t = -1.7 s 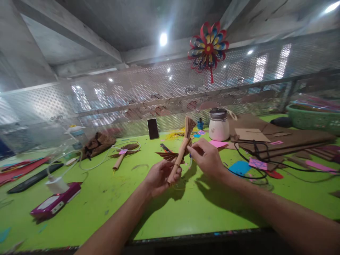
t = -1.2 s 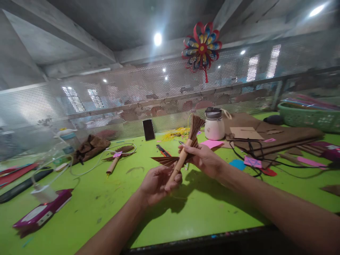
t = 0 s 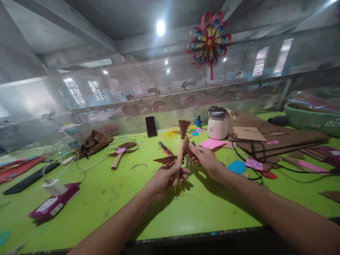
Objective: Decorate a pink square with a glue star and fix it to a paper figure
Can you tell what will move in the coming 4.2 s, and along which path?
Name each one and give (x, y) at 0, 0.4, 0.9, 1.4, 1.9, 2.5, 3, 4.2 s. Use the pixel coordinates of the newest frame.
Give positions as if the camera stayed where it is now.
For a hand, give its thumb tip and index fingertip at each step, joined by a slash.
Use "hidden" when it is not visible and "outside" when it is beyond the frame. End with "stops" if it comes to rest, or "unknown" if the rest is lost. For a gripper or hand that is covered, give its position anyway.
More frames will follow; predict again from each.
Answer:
brown paper bird figure with pleated wings and fan tail: (180, 156) (177, 150) (185, 153) (178, 153) (172, 149) (180, 153) (179, 153) (175, 149)
left hand: (183, 165)/(185, 166) (181, 158)/(184, 157) (187, 167)/(189, 167) (182, 162)/(183, 161) (177, 158)/(179, 157) (183, 163)/(185, 161) (182, 163)/(184, 162) (176, 159)/(179, 160)
right hand: (189, 145)/(191, 156) (190, 145)/(190, 153) (194, 140)/(199, 150) (191, 148)/(191, 150) (187, 152)/(186, 153) (189, 155)/(186, 150) (186, 158)/(186, 161) (212, 130)/(210, 133)

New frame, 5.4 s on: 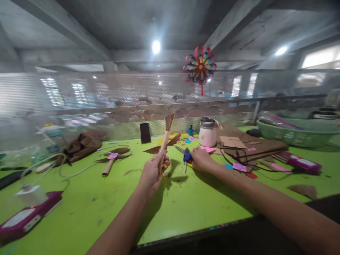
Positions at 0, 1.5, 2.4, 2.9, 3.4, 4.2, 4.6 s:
blue hot glue gun: (188, 156) (191, 147) stops
right hand: (193, 160)/(192, 158) (192, 157)/(191, 161) (193, 156)/(194, 164) (192, 156)/(195, 165) (192, 158)/(193, 165) (192, 156)/(191, 162) (192, 157)/(190, 164)

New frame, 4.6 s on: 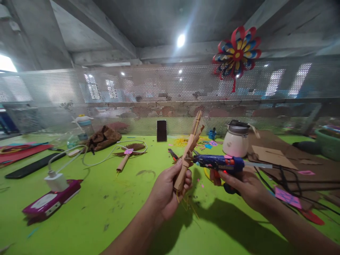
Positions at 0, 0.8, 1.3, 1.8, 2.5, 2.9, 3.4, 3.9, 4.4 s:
brown paper bird figure with pleated wings and fan tail: (188, 153) (183, 152) (183, 154) (190, 156) (200, 162) (199, 163) (201, 166) (200, 168) (185, 156)
blue hot glue gun: (222, 163) (230, 156) (219, 166) (234, 176) stops
left hand: (183, 162)/(189, 165) (179, 161)/(186, 163) (183, 162)/(187, 163) (191, 166)/(192, 167) (202, 173)/(200, 172) (200, 172)/(199, 171) (204, 176)/(203, 173) (204, 178)/(203, 177) (186, 165)/(185, 165)
right hand: (220, 174)/(215, 180) (227, 165)/(220, 168) (221, 170)/(219, 163) (219, 164)/(219, 160) (217, 166)/(216, 163) (208, 176)/(208, 181) (207, 180)/(205, 183) (204, 182)/(203, 185) (219, 159)/(222, 166)

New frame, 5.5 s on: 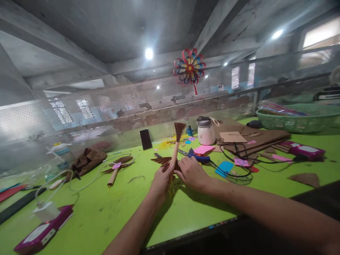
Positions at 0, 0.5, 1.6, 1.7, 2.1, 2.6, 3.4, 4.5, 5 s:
brown paper bird figure with pleated wings and fan tail: (174, 157) (175, 158) (160, 153) (159, 152) (158, 154) (156, 155) (157, 155) (169, 157) (168, 156)
blue hot glue gun: (198, 157) (198, 157) (198, 157) (198, 157) (198, 157) (191, 159) (196, 143) (184, 155) (183, 156)
left hand: (176, 165)/(175, 162) (178, 167)/(177, 165) (162, 158)/(162, 158) (162, 158)/(162, 158) (161, 158)/(162, 158) (160, 159)/(159, 160) (160, 162)/(160, 164) (171, 164)/(171, 165) (170, 163)/(169, 166)
right hand: (175, 171)/(180, 169) (175, 178)/(178, 173) (207, 135)/(208, 134) (206, 136)/(207, 138) (218, 138)/(222, 142) (200, 159)/(200, 158) (195, 147)/(197, 150) (188, 153)/(190, 161) (187, 154)/(191, 163)

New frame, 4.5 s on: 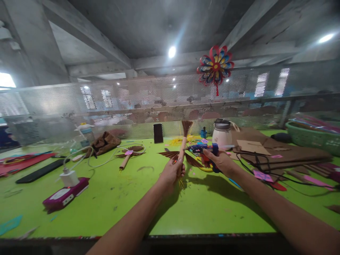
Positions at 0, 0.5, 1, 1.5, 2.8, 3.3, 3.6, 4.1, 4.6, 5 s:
blue hot glue gun: (205, 149) (203, 150) (204, 150) (203, 151) (205, 149) (204, 149) (205, 149) (205, 149) (209, 147) (212, 145)
right hand: (203, 151)/(203, 160) (202, 152)/(204, 162) (203, 151)/(206, 164) (202, 153)/(207, 166) (202, 153)/(207, 164) (201, 154)/(205, 163) (202, 154)/(207, 164) (202, 155)/(206, 162) (205, 151)/(209, 160) (207, 149)/(210, 153)

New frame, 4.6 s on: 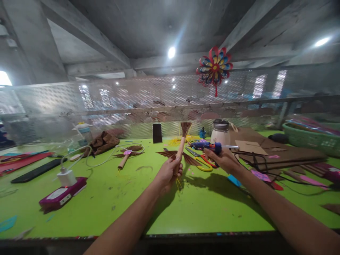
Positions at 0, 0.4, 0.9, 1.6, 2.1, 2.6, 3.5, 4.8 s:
brown paper bird figure with pleated wings and fan tail: (180, 151) (178, 151) (167, 146) (171, 145) (172, 145) (174, 146) (176, 149) (189, 151)
blue hot glue gun: (208, 147) (211, 145) (207, 157) (208, 161) stops
pink paper square with a star: (261, 176) (261, 176) (261, 176) (261, 176) (261, 176) hidden hidden (202, 154)
left hand: (181, 159)/(180, 160) (180, 157)/(179, 158) (169, 151)/(170, 152) (173, 151)/(174, 152) (176, 151)/(175, 152) (177, 153)/(177, 153) (179, 154)/(180, 155) (185, 162)/(189, 156)
right hand: (204, 151)/(208, 159) (206, 149)/(209, 153) (204, 165)/(207, 162) (254, 157)/(262, 164) (270, 175)/(275, 179) unknown

